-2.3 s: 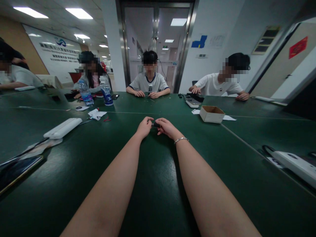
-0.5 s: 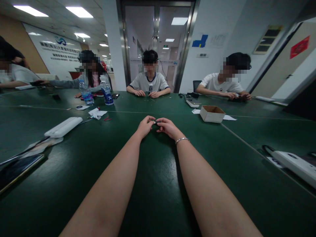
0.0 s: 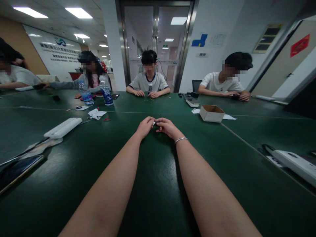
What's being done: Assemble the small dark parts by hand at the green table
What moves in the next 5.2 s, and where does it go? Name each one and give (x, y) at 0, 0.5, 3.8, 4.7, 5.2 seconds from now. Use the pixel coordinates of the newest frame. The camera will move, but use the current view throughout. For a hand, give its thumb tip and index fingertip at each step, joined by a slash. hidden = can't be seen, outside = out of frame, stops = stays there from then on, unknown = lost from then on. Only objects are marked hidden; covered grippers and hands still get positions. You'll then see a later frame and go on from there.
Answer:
small black plastic part with metal tip: (155, 122) (156, 122) (162, 127) stops

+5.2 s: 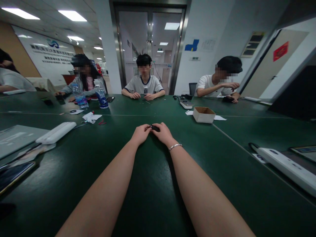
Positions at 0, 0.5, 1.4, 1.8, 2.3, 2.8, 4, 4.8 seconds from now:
left hand: (150, 129)/(152, 128) (151, 129)/(153, 127) (150, 126)/(151, 125) (151, 127)/(151, 126) (151, 127)/(150, 128) (149, 124)/(149, 131) (151, 126)/(150, 130) (148, 122)/(148, 131)
right hand: (152, 130)/(151, 125) (156, 125)/(156, 121) (156, 125)/(156, 123) (155, 125)/(156, 123) (155, 126)/(155, 124) stops

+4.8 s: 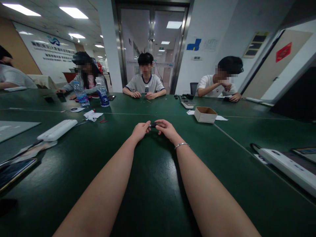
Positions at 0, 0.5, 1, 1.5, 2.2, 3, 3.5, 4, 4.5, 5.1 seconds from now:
left hand: (150, 121)/(149, 130) (150, 122)/(151, 125) stops

